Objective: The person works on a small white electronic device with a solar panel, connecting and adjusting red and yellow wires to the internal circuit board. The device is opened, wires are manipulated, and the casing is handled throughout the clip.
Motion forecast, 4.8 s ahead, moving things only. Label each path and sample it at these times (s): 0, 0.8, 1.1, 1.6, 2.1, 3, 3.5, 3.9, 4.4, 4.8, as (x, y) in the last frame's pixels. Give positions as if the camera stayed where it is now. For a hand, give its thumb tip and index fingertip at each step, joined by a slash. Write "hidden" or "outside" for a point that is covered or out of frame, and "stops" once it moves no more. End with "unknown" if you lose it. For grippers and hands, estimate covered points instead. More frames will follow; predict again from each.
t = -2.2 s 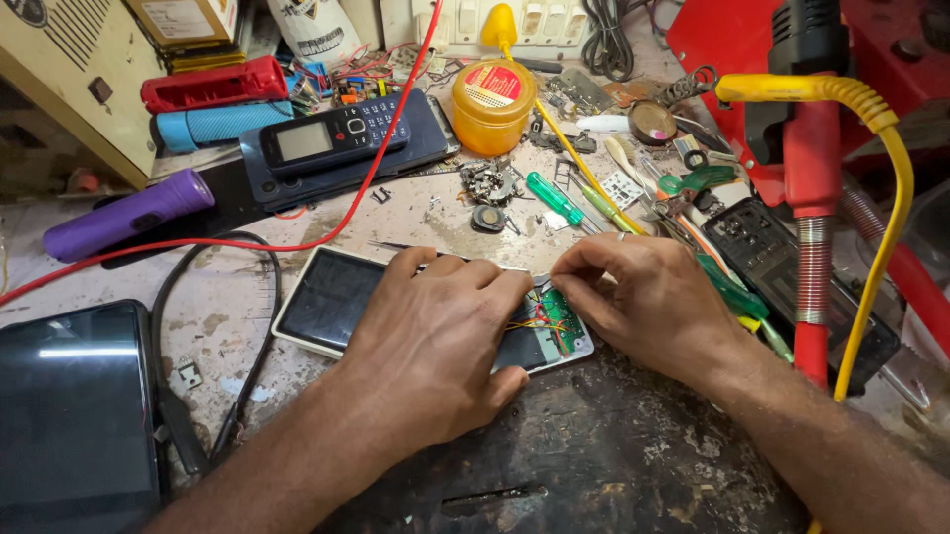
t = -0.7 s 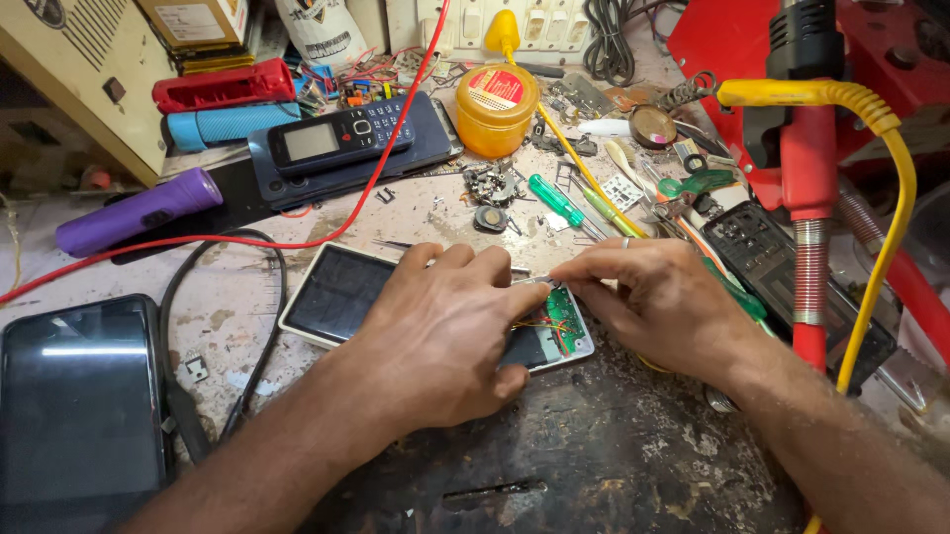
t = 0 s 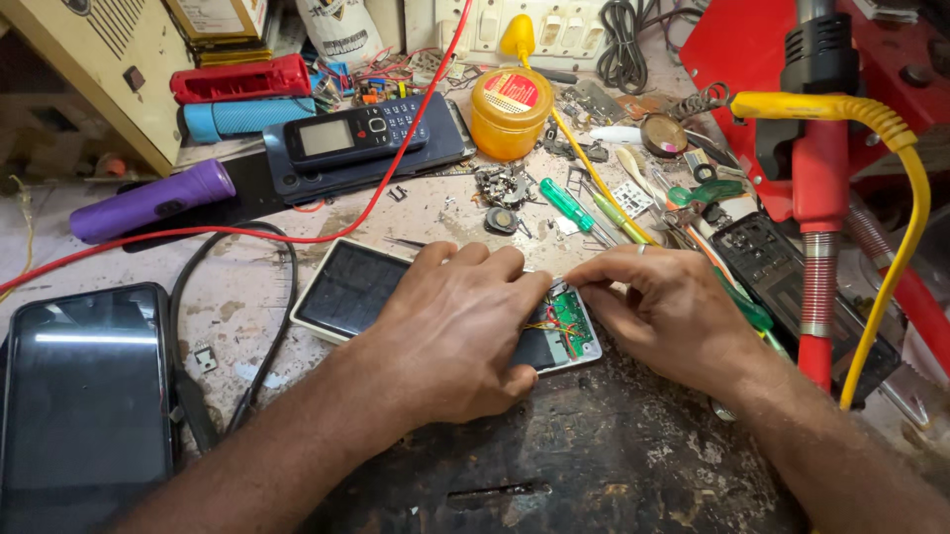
left hand: (529, 386)/(541, 283) (527, 385)/(532, 292) (528, 384)/(541, 287) (526, 386)/(540, 297) (526, 387)/(526, 299) (527, 381)/(526, 294) (526, 379)/(524, 297) (524, 382)/(518, 295) (522, 383)/(541, 302) (514, 386)/(531, 313)
right hand: (589, 296)/(570, 276) (565, 286)/(564, 275) (569, 292)/(564, 274) (582, 308)/(557, 283) (583, 308)/(556, 287) (587, 322)/(558, 290) (555, 313)/(566, 286) (580, 314)/(551, 305) (602, 328)/(576, 311) (618, 335)/(571, 322)

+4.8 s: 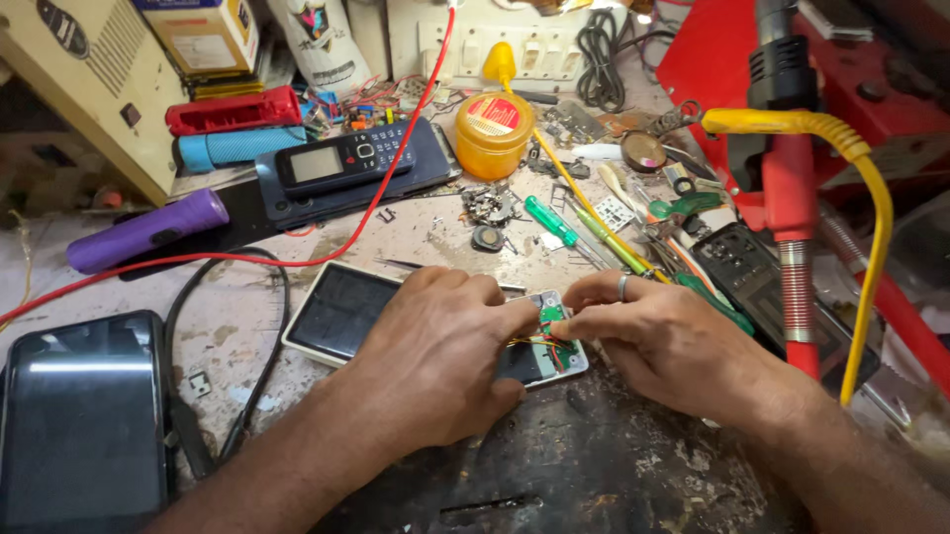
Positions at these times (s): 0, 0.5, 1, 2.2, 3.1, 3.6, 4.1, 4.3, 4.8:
white solar panel cover: (389, 329) (387, 327) (400, 341) (406, 336) (428, 350) stops
white device base with green circuit board: (502, 352) (505, 355) (473, 370) stops
red USB charging cable: (312, 263) (312, 263) (312, 263) (312, 263) (226, 245) (315, 135) (409, 219) (612, 93) (708, 363)
left hand: (509, 400)/(524, 327) (492, 420)/(493, 311) (415, 425)/(446, 309) (435, 415)/(436, 314) (195, 251)/(207, 216) (273, 132)/(263, 129) unknown
right hand: (610, 346)/(563, 334) (592, 335)/(561, 324) (596, 346)/(549, 283) (548, 425)/(526, 281) (567, 367)/(547, 247) (536, 308)/(525, 233) (477, 156)/(449, 135) (688, 54)/(635, 51) (711, 327)/(711, 369)

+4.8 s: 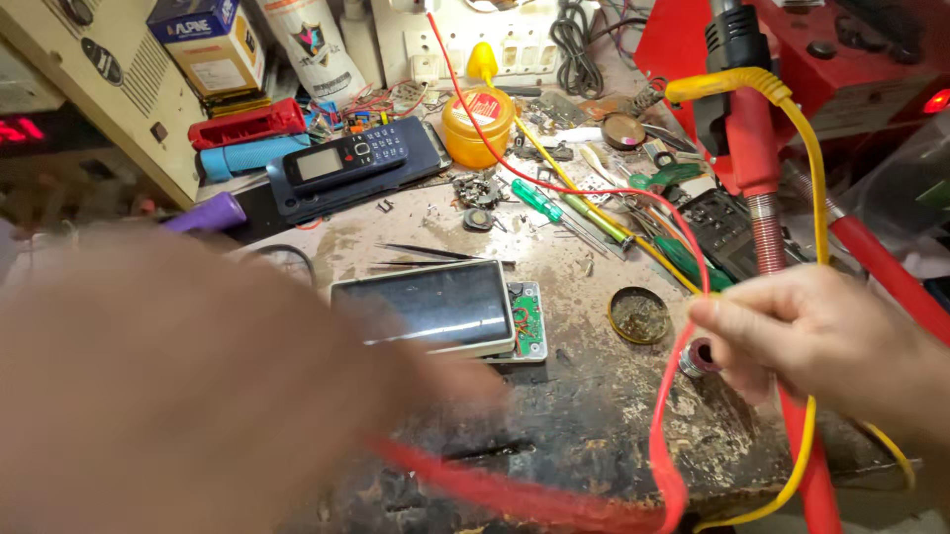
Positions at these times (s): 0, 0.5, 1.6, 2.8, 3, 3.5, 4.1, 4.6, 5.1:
white solar panel cover: (426, 310) (426, 310) (440, 310) (419, 311) (427, 315) (443, 315) (446, 320) (460, 342) (421, 308)
white device base with green circuit board: (463, 328) (463, 328) (493, 315) (483, 325) (491, 329) (505, 322) (510, 325) (522, 347) (472, 313)
red USB charging cable: (695, 319) (659, 365) (665, 278) (668, 287) (672, 285) (677, 291) stops
left hand: (388, 342)/(378, 320) (626, 480)/(640, 429) (466, 382)/(504, 243) (442, 406)/(483, 254) (451, 406)/(490, 254) (464, 396)/(499, 246) (471, 395)/(505, 251) (483, 400)/(526, 274) (477, 367)/(484, 209)
right hand: (711, 297)/(716, 339) (615, 302)/(587, 287) (578, 349)/(548, 316) (573, 359)/(552, 305) (561, 356)/(557, 285) (539, 387)/(556, 336) (557, 375)/(564, 308) (571, 356)/(554, 285) (505, 341)/(529, 197)

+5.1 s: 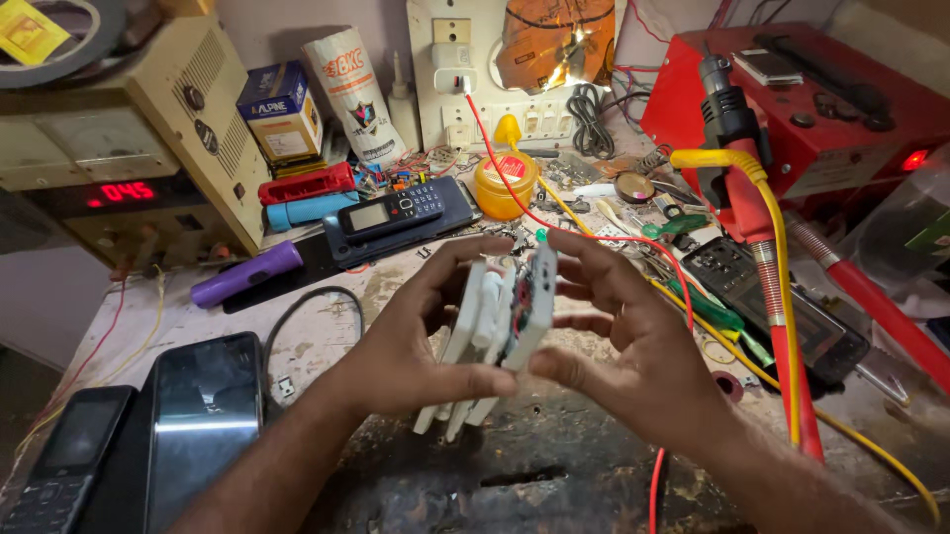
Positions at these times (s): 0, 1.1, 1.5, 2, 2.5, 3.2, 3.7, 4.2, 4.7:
white solar panel cover: (466, 335) (446, 361) (476, 347) (483, 331) (475, 320) (468, 350) (468, 345) (467, 360) (457, 356)
white device base with green circuit board: (512, 338) (483, 375) (506, 364) (504, 350) (494, 349) (496, 372) (497, 372) (491, 378) (484, 380)
left hand: (507, 397)/(510, 253) (494, 415)/(518, 276) (517, 410)/(552, 246) (500, 405)/(491, 251) (404, 352)/(383, 254) (486, 411)/(495, 327) (488, 413)/(500, 312) (481, 421)/(499, 318) (472, 418)/(490, 309)
right hand: (533, 373)/(551, 242) (529, 389)/(554, 351) (534, 415)/(538, 302) (532, 393)/(547, 305) (534, 386)/(560, 304) (519, 425)/(544, 295) (521, 426)/(552, 289) (516, 439)/(547, 298) (514, 439)/(549, 294)

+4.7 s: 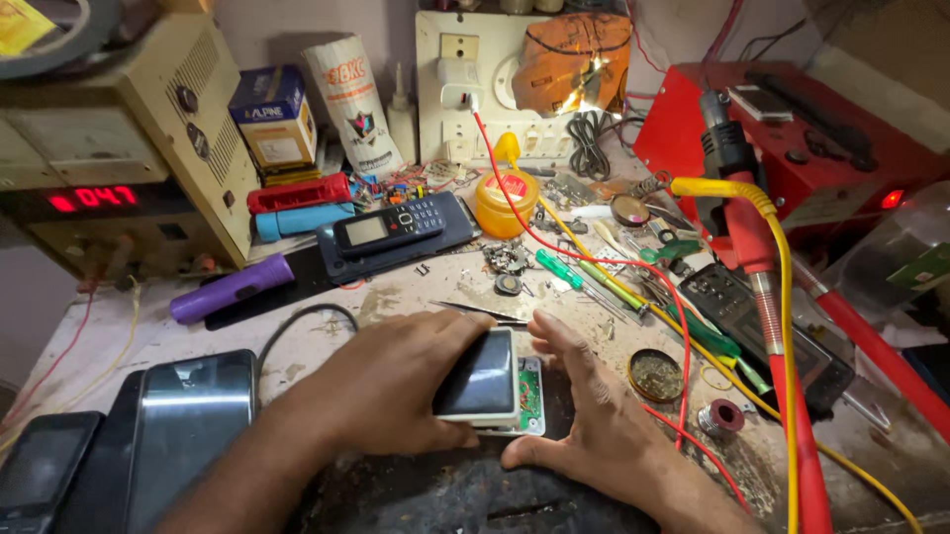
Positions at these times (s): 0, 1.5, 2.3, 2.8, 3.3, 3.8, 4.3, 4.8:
white solar panel cover: (450, 375) (437, 328) (466, 315) (450, 327) (508, 341) (539, 287) stops
white device base with green circuit board: (475, 400) (452, 397) (457, 389) (456, 388) (468, 384) (476, 379) stops
left hand: (464, 441)/(484, 327) (458, 397)/(489, 295) (489, 381)/(515, 292) (470, 401)/(514, 277) (494, 405)/(559, 235) (479, 327)/(463, 309) (604, 472)/(539, 350) (431, 286)/(427, 272)
right hand: (505, 462)/(543, 313) (505, 403)/(500, 294) (535, 376)/(518, 280) (558, 353)/(539, 281) (531, 407)/(544, 332) (578, 345)/(581, 307) (585, 351)/(588, 310) (611, 320)/(564, 280)

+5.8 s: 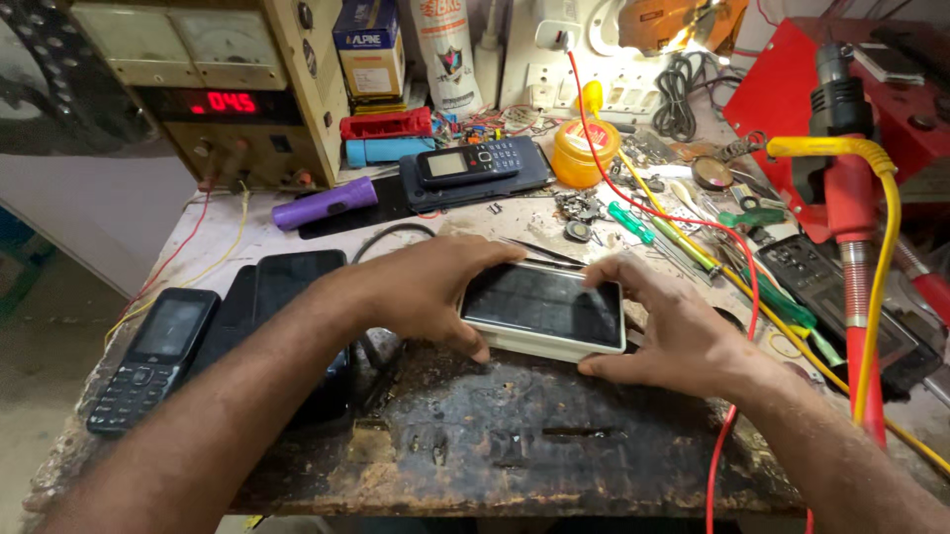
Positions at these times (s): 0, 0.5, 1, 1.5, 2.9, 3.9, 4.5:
white solar panel cover: (542, 307) (544, 310) (539, 269) (556, 289) (568, 299) (498, 315) (500, 316)
white device base with green circuit board: (540, 335) (543, 338) (587, 293) (615, 301) (636, 313) (541, 349) (544, 349)
left hand: (477, 357)/(524, 252) (526, 387)/(557, 283) (551, 358)/(553, 225) (586, 387)/(578, 250) (598, 386)/(577, 263) (491, 378)/(511, 268) (489, 377)/(509, 269)
right hand: (585, 371)/(586, 285) (589, 387)/(588, 256) (586, 355)/(611, 220) (592, 366)/(617, 251) (626, 373)/(635, 297) (573, 392)/(592, 326) (573, 394)/(596, 329)

